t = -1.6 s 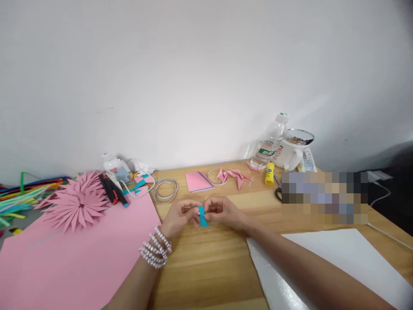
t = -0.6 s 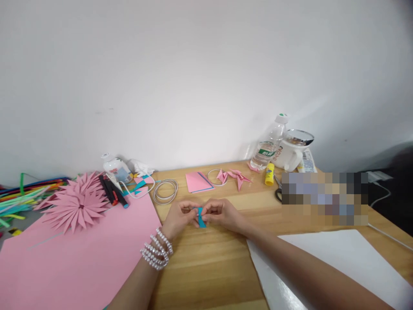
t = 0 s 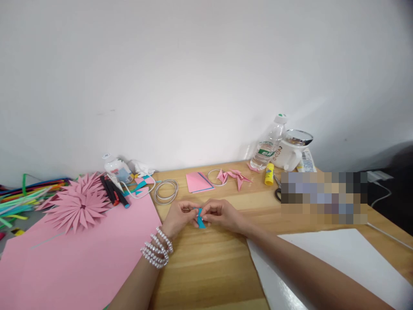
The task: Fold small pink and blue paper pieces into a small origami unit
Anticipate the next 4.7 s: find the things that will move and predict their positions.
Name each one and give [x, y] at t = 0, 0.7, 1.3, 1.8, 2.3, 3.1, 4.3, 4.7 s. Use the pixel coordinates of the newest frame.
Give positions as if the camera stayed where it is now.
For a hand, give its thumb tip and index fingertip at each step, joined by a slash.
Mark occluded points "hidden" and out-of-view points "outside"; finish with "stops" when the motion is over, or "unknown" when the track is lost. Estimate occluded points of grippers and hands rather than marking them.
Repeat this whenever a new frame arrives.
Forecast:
small pink and blue folded paper unit: [201, 218] [201, 216] [201, 215] [200, 217] [202, 219] [201, 219] [199, 211] [200, 209]
left hand: [205, 211]/[203, 210] [202, 211]/[201, 208] [203, 210]/[202, 208] [207, 212]/[203, 210] [206, 213]/[203, 212] [205, 213]/[202, 214] [200, 206]/[197, 205] [199, 204]/[197, 202]
right hand: [203, 219]/[202, 219] [206, 215]/[204, 214] [205, 215]/[205, 212] [203, 219]/[204, 211] [203, 219]/[202, 213] [203, 221]/[207, 217] [203, 217]/[199, 213] [204, 214]/[198, 207]

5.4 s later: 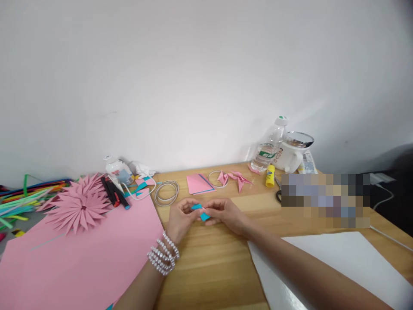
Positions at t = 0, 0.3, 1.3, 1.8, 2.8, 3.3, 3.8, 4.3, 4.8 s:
left hand: [206, 211]/[199, 205] [203, 207]/[199, 202] [201, 204]/[200, 204] [201, 204]/[199, 202] [204, 207]/[200, 203] stops

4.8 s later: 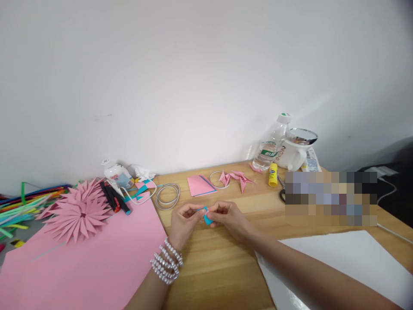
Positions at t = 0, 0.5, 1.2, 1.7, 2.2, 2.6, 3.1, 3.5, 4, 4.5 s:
small pink and blue folded paper unit: [206, 216] [204, 216] [203, 213] [204, 217] [205, 222] [207, 207] [208, 206] [209, 208] [206, 215] [206, 215]
right hand: [207, 217]/[209, 217] [205, 218]/[205, 219] [207, 215]/[207, 215] [208, 217]/[205, 214] [207, 223]/[209, 222] [207, 209]/[212, 212] [209, 210]/[207, 200] [209, 209]/[208, 200] [209, 216]/[208, 206] [208, 215]/[204, 201]

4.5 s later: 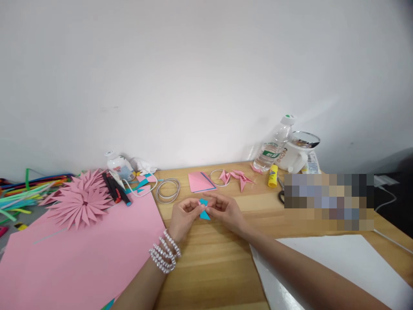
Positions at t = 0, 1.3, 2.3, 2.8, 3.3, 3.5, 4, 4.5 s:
right hand: [206, 210]/[203, 197] [206, 212]/[204, 207] [206, 211]/[208, 211] [205, 212]/[209, 216] [207, 211]/[208, 214] [206, 214]/[210, 215] stops

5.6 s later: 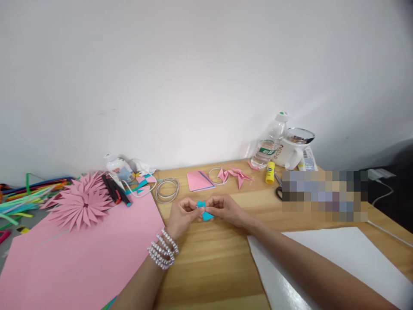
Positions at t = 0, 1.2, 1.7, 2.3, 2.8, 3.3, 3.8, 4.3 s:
left hand: [207, 211]/[199, 212] [207, 208]/[200, 212] [203, 203]/[199, 205] [204, 203]/[206, 206] [206, 206]/[206, 207] [205, 205]/[204, 206] [208, 208]/[209, 209] [207, 207]/[207, 204]
right hand: [206, 212]/[207, 213] [206, 209]/[208, 211] [204, 213]/[202, 208] [209, 210]/[201, 204] [203, 215]/[199, 206] [203, 217]/[202, 205] [209, 201]/[207, 201] [209, 200]/[208, 202]

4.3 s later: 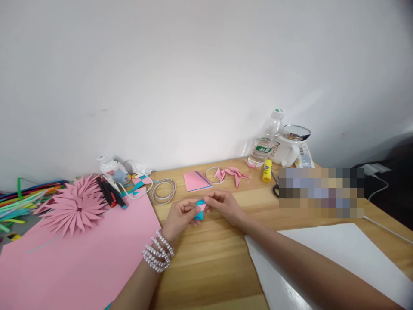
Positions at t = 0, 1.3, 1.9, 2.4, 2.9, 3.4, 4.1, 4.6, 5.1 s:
left hand: [203, 208]/[204, 204] [205, 209]/[201, 209] [205, 210]/[201, 210] [203, 208]/[200, 212] [208, 216]/[204, 204] [209, 216]/[206, 208] [208, 217]/[205, 212] [209, 219]/[205, 215] [208, 217]/[204, 215]
right hand: [205, 200]/[204, 202] [205, 208]/[205, 209] [204, 208]/[201, 207] [201, 209]/[202, 210] [202, 206]/[205, 207] [204, 207]/[205, 207] [204, 210]/[204, 211] stops

